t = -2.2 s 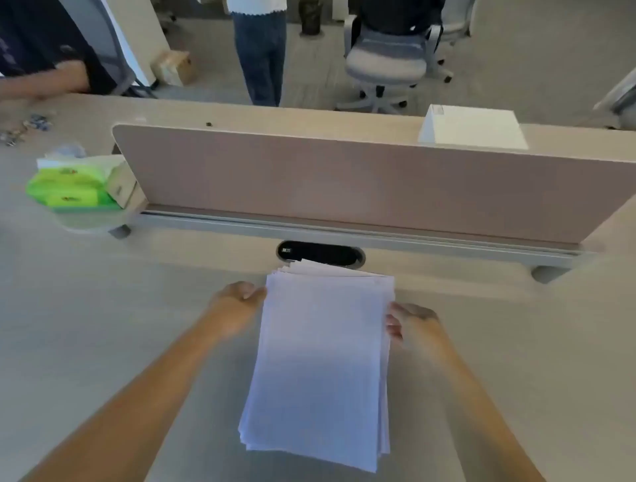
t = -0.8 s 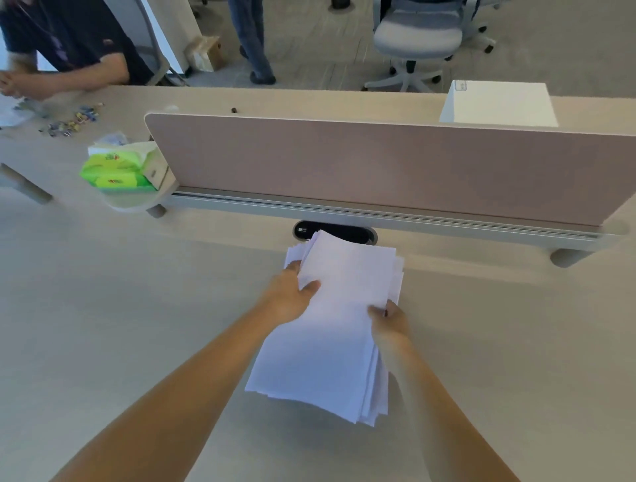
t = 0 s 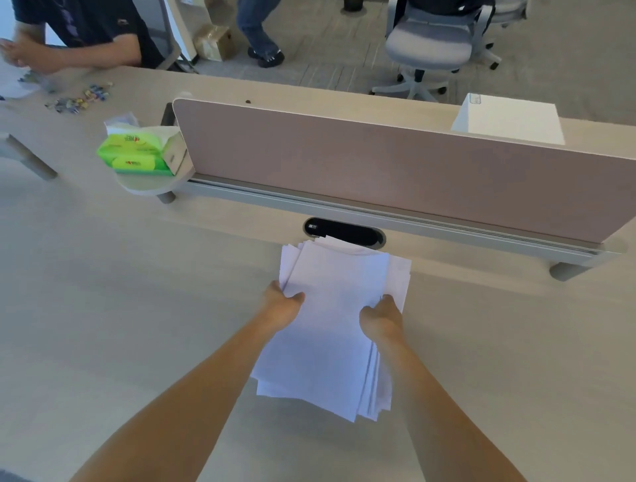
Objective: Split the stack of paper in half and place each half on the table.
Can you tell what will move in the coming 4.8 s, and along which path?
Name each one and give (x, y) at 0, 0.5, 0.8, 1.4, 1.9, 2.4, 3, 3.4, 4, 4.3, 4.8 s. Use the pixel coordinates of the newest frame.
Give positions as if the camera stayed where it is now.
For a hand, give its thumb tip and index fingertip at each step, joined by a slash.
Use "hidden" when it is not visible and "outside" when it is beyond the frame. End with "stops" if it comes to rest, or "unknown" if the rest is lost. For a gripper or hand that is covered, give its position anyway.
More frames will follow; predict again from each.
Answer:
sheaf of white paper: (328, 326) (330, 329) (328, 320) (179, 267) (40, 343) outside (49, 349) (39, 348) (9, 376) (0, 379) outside
left hand: (303, 292)/(285, 287) (310, 292)/(297, 291) (312, 281)/(313, 278) (152, 268)/(140, 253) (36, 337)/(65, 312) (17, 329)/(19, 326) (57, 342)/(84, 311) (63, 328)/(67, 323) (5, 354)/(40, 324) (6, 338)/(36, 321) outside/(16, 332)
right hand: (371, 312)/(378, 302) (368, 311)/(378, 305) (370, 300)/(384, 306) (258, 266)/(258, 254) (85, 325)/(119, 308) (76, 338)/(103, 320) (95, 344)/(123, 326) (92, 338)/(109, 324) (77, 347)/(99, 326) (70, 343)/(96, 326) (54, 366)/(98, 339)

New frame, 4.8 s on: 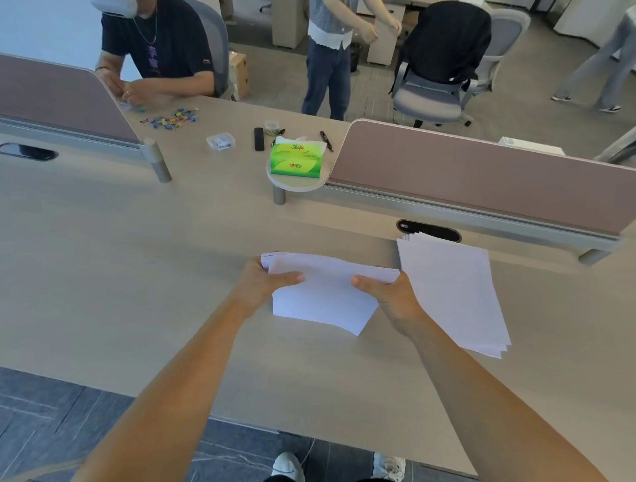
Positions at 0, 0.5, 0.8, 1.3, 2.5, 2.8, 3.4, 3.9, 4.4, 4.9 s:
sheaf of white paper: (326, 292) (327, 296) (326, 295) (326, 291) (237, 287) (157, 328) outside outside outside outside
left hand: (304, 279)/(303, 265) (294, 272)/(280, 276) (289, 267)/(293, 268) (270, 268)/(271, 284) (117, 230)/(137, 275) (6, 281)/(70, 304) outside outside outside outside
right hand: (354, 282)/(353, 273) (355, 281)/(355, 272) (355, 281)/(354, 272) (363, 283)/(371, 281) (289, 210)/(283, 224) (197, 245)/(209, 266) outside (42, 209)/(44, 218) (38, 195)/(30, 208) outside

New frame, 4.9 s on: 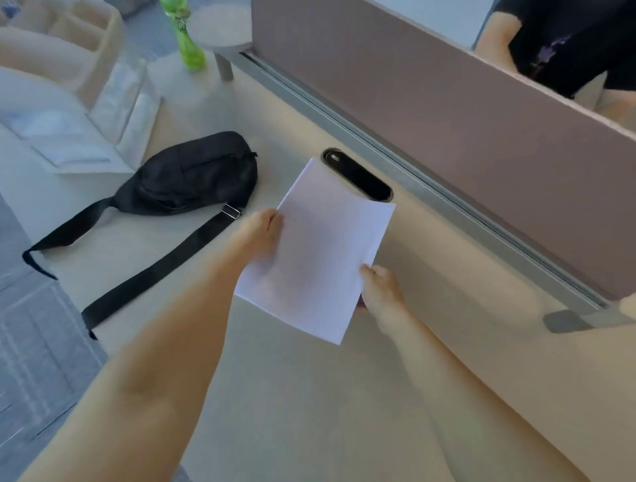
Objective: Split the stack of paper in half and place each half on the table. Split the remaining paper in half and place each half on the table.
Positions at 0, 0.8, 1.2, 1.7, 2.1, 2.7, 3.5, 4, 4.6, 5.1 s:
sheaf of white paper: (318, 250) (316, 233) (323, 212) stops
left hand: (278, 217)/(272, 233) (286, 188)/(268, 196) (304, 212)/(283, 213) (577, 450)/(544, 457) unknown
right hand: (361, 270)/(346, 279) (345, 258)/(333, 269) (373, 265)/(367, 278) outside unknown

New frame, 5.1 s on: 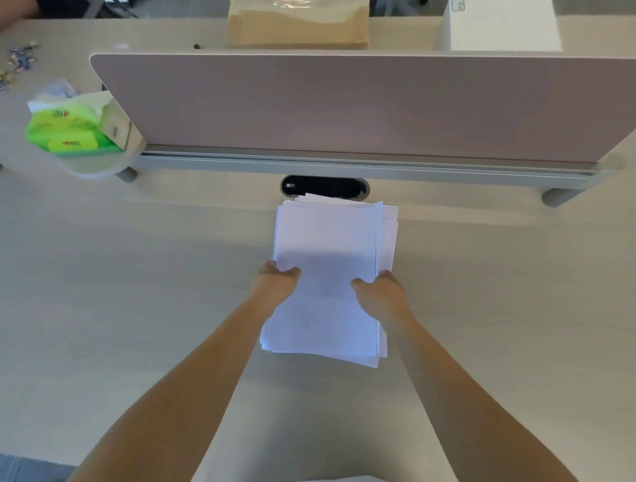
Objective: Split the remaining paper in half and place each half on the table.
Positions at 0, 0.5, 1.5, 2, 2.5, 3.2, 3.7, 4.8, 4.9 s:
sheaf of white paper: (324, 280) (314, 276) (322, 275) (322, 275) (320, 277) (147, 253) (118, 314) (104, 342) (107, 343)
left hand: (297, 267)/(273, 261) (286, 269)/(276, 266) (288, 268)/(273, 265) (288, 269)/(273, 266) (284, 270)/(269, 267) (96, 269)/(97, 275) (76, 301)/(71, 307) (46, 345)/(71, 312) (49, 346)/(68, 317)
right hand: (359, 283)/(375, 282) (355, 272)/(378, 268) (357, 270)/(373, 274) (352, 273)/(374, 273) (351, 273)/(362, 269) (198, 269)/(192, 261) (134, 292)/(137, 277) (111, 320)/(120, 317) (117, 323)/(125, 316)

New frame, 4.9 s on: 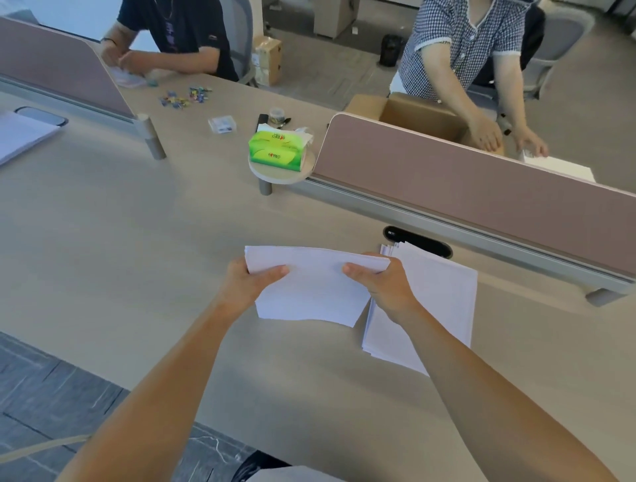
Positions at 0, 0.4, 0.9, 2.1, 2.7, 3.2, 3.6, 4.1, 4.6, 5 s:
sheaf of white paper: (314, 284) (313, 282) (311, 283) (316, 297) (315, 295) (320, 312) (284, 331) (95, 379) outside outside
left hand: (287, 270)/(283, 259) (262, 265)/(265, 260) (287, 262)/(279, 245) (290, 277)/(289, 268) (290, 276)/(275, 283) (266, 264)/(266, 275) (204, 285)/(208, 332) outside outside outside
right hand: (341, 268)/(344, 265) (359, 266)/(368, 270) (346, 280)/(374, 280) (349, 288)/(354, 285) (350, 284)/(383, 299) (362, 262)/(369, 264) (340, 251)/(339, 250) (142, 296)/(128, 303) outside outside

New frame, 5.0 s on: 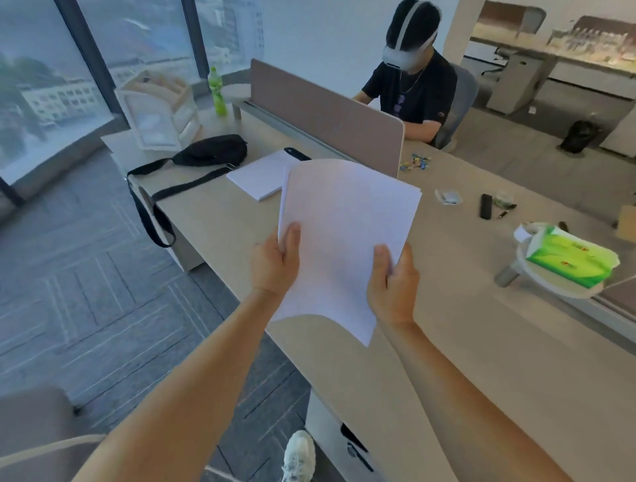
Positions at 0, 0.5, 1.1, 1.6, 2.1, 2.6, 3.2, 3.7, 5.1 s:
sheaf of white paper: (340, 244) (333, 235) (343, 255) (370, 264) (375, 267) (372, 248) stops
left hand: (294, 223)/(292, 256) (300, 217)/(293, 237) (332, 204)/(322, 217) (356, 216)/(348, 227) (368, 221)/(350, 224) (386, 216)/(380, 230) (471, 322)/(475, 325) outside outside
right hand: (381, 245)/(380, 250) (355, 230)/(355, 236) (374, 226)/(366, 233) (397, 238)/(392, 248) (407, 246)/(416, 261) (430, 253)/(424, 260) outside outside outside

